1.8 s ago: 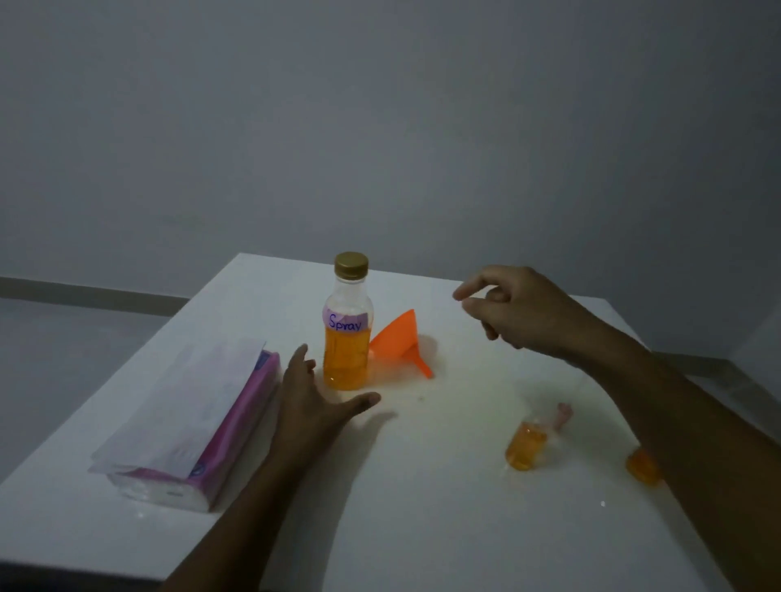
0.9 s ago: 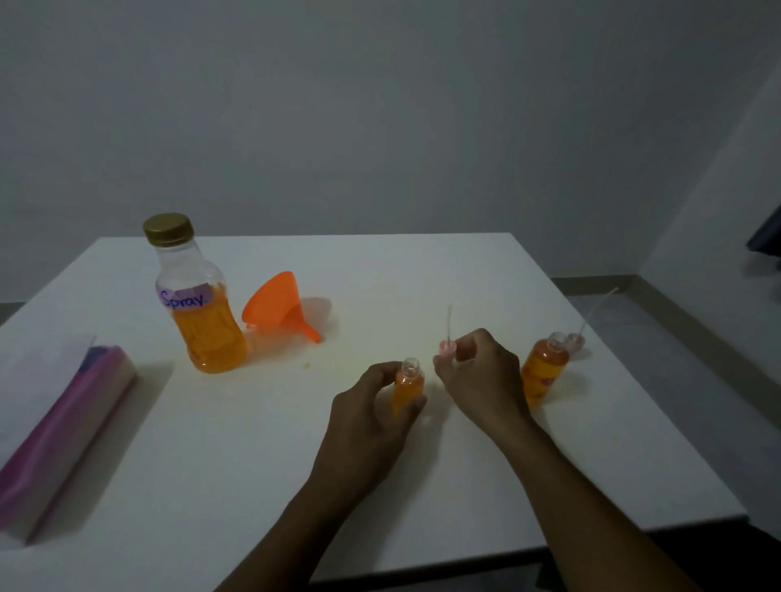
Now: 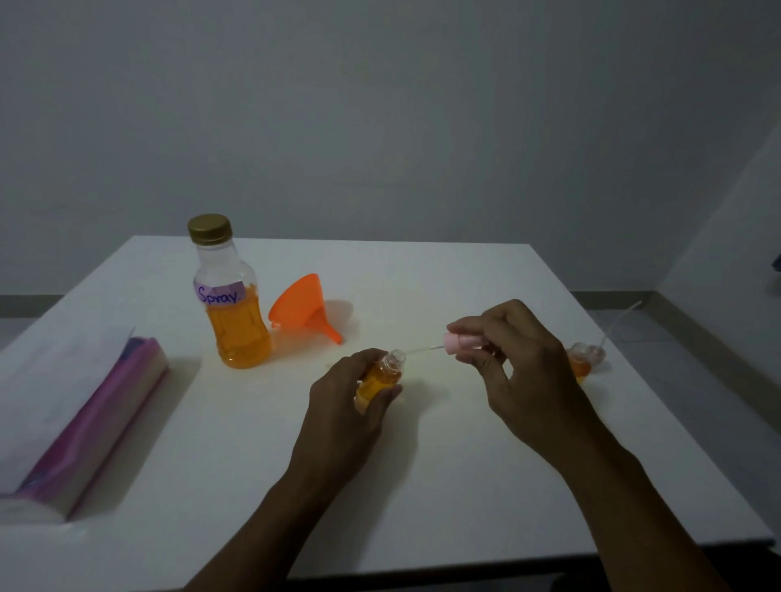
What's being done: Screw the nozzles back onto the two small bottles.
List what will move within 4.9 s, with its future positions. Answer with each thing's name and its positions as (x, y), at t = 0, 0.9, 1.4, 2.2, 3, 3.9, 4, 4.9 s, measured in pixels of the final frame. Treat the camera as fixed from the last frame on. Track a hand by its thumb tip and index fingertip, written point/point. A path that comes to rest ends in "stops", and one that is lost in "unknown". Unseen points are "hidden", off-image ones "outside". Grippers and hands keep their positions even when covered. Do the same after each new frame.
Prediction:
smaller clear spray bottle: (379, 380) (397, 392) (398, 394) (417, 390) (328, 386) (328, 394) stops
larger clear spray bottle: (578, 365) (578, 365) (578, 365) (578, 365) (578, 365) (578, 365) (566, 373) (423, 397)
pink spray nozzle with short tube: (459, 342) (427, 375) (434, 374) (442, 383) (324, 363) stops
pale pink spray nozzle with long tube: (596, 354) (596, 354) (596, 354) (596, 354) (596, 354) (596, 354) (598, 356) (557, 348)
clear cap of smaller spray bottle: (477, 341) (444, 365) (449, 367) hidden (322, 348) stops
left hand: (400, 385)/(385, 353) (421, 402)/(410, 367) (424, 403)/(413, 365) (427, 418)/(422, 371) (353, 396)/(329, 358) (583, 397)/(546, 339) (583, 394)/(552, 347) (441, 414)/(418, 370)
right hand: (458, 351)/(455, 329) (424, 370)/(438, 359) (427, 385)/(434, 349) (436, 356)/(442, 398) (457, 417)/(457, 400) (595, 357)/(618, 350) (585, 351)/(609, 343) (536, 361)/(536, 331)

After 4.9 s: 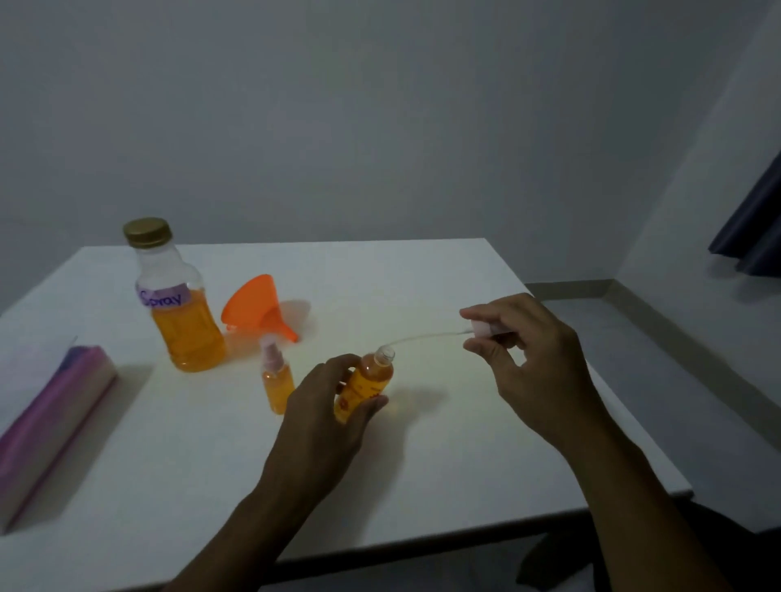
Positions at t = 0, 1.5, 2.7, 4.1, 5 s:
larger clear spray bottle: (365, 383) (382, 389) (389, 381) (369, 383) (380, 383)
pale pink spray nozzle with long tube: (486, 328) (422, 371) (422, 351) (373, 345) (378, 332)
clear cap of larger spray bottle: hidden (440, 363) (435, 340) (466, 344) (466, 344)
left hand: (384, 399)/(362, 359) (398, 411)/(389, 365) (411, 402)/(392, 362) (405, 385)/(381, 314) (376, 352)/(385, 325)
right hand: (469, 343)/(466, 314) (411, 375)/(427, 364) (416, 356)/(419, 350) (458, 343)/(458, 338) (459, 342)/(459, 338)

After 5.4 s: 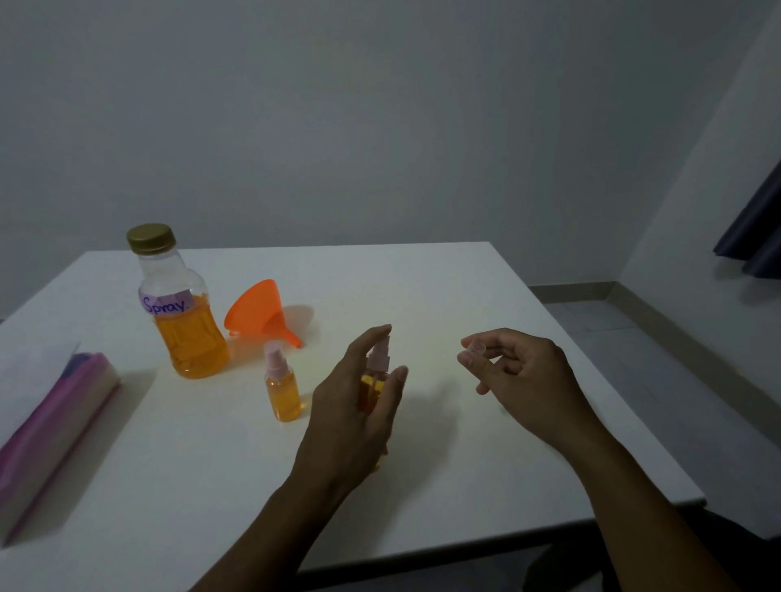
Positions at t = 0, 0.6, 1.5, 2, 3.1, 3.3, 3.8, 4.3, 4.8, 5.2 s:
smaller clear spray bottle: (283, 397) (283, 397) (283, 397) (283, 397) (280, 392) (287, 390) (342, 387) (362, 387) (346, 381) (345, 385)
larger clear spray bottle: (372, 393) (374, 388) (386, 399) (311, 436) (156, 383) stops
pink spray nozzle with short tube: (276, 364) (276, 364) (276, 364) hidden (290, 353) (308, 345) (356, 358) (373, 343) (348, 350) (343, 355)
pale pink spray nozzle with long tube: (378, 356) (380, 358) (413, 375) (321, 364) (159, 344) (136, 341) stops
clear cap of larger spray bottle: (475, 349) (478, 342) (426, 362) (324, 343) (153, 330) (128, 329) stops
clear cap of smaller spray bottle: (272, 350) (272, 350) (272, 350) hidden (291, 343) (311, 334) (360, 341) (449, 312) stops
left hand: (402, 370)/(391, 326) (396, 359)/(395, 334) (431, 408)/(398, 384) (335, 385)/(312, 374) (190, 366)/(144, 318) (322, 400)/(284, 328) (369, 402)/(356, 340) (395, 389)/(369, 333) (366, 367)/(360, 319) (356, 356)/(359, 338)
right hand: (467, 352)/(467, 343) (470, 345)/(470, 337) (424, 369)/(418, 344) (408, 360)/(396, 338) (282, 351)/(291, 351) (301, 344)/(311, 333) (369, 324)/(363, 330) (458, 304)/(454, 299) stops

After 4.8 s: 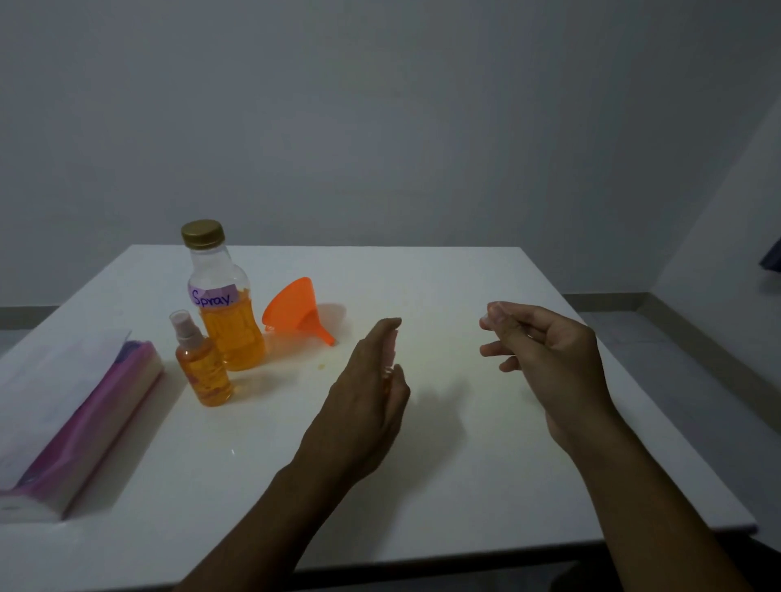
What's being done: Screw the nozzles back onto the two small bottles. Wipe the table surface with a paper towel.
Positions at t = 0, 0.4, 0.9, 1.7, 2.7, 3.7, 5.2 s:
smaller clear spray bottle: (387, 381) (386, 385) (385, 390) (388, 382) (194, 434) stops
pink spray nozzle with short tube: (389, 350) (384, 355) (413, 362) (412, 354) (177, 396) stops
clear cap of smaller spray bottle: (489, 319) (490, 319) (443, 333) (424, 340) (171, 381) stops
white paper towel: (49, 399) (49, 399) (49, 399) (49, 399) (49, 399) (68, 383) (333, 423)
left hand: (407, 368)/(402, 320) (396, 356)/(400, 339) (411, 370)/(395, 370) (401, 376)/(402, 361) (204, 414)/(188, 396) (22, 458)/(31, 450) (297, 465)/(289, 420)
right hand: (498, 310)/(493, 307) (500, 310)/(494, 306) (443, 334)/(441, 312) (425, 347)/(424, 325) (374, 481)/(354, 459) (374, 479)/(354, 462) (337, 436)/(337, 382)

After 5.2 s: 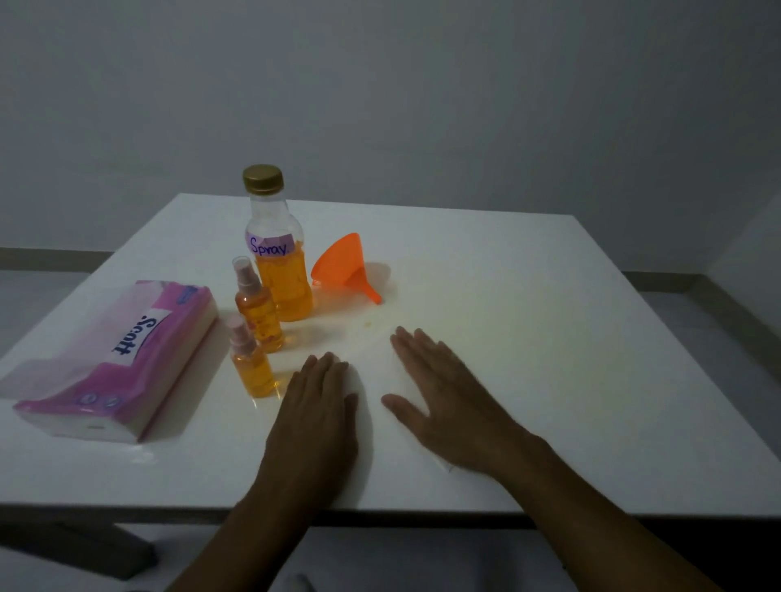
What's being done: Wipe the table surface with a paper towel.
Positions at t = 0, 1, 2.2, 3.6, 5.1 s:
white paper towel: (376, 378) (412, 316) (594, 315) (576, 326) (561, 355)
left hand: (347, 414)/(339, 372) (344, 405)/(331, 373) (348, 404)/(333, 366) (347, 407)/(333, 368) (433, 421)/(419, 376)
right hand: (389, 390)/(388, 339) (436, 359)/(413, 326) (602, 355)/(594, 310) (600, 369)/(592, 320) (602, 415)/(574, 345)

